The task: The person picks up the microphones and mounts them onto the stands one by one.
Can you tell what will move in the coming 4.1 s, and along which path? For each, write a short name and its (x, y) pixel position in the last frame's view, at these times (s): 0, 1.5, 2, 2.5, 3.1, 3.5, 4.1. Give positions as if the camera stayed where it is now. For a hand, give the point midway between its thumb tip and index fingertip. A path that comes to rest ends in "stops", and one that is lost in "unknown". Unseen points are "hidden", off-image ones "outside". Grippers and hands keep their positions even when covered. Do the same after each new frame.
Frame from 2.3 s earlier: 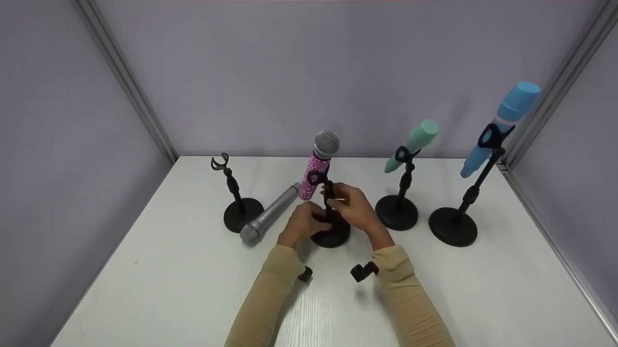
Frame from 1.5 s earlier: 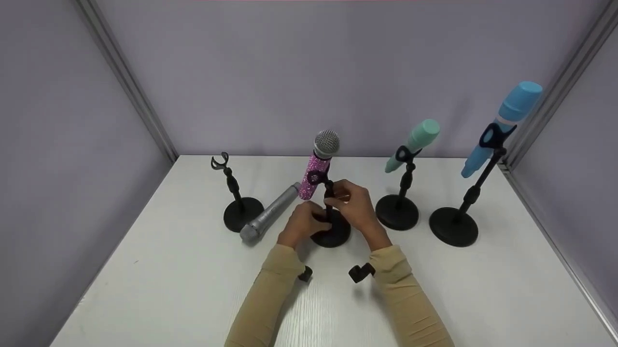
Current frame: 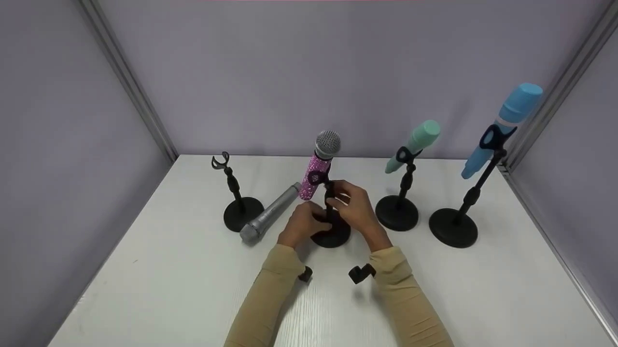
right hand: (326, 193) (325, 195) (325, 195) (325, 194) (325, 195) (328, 199) (333, 222)

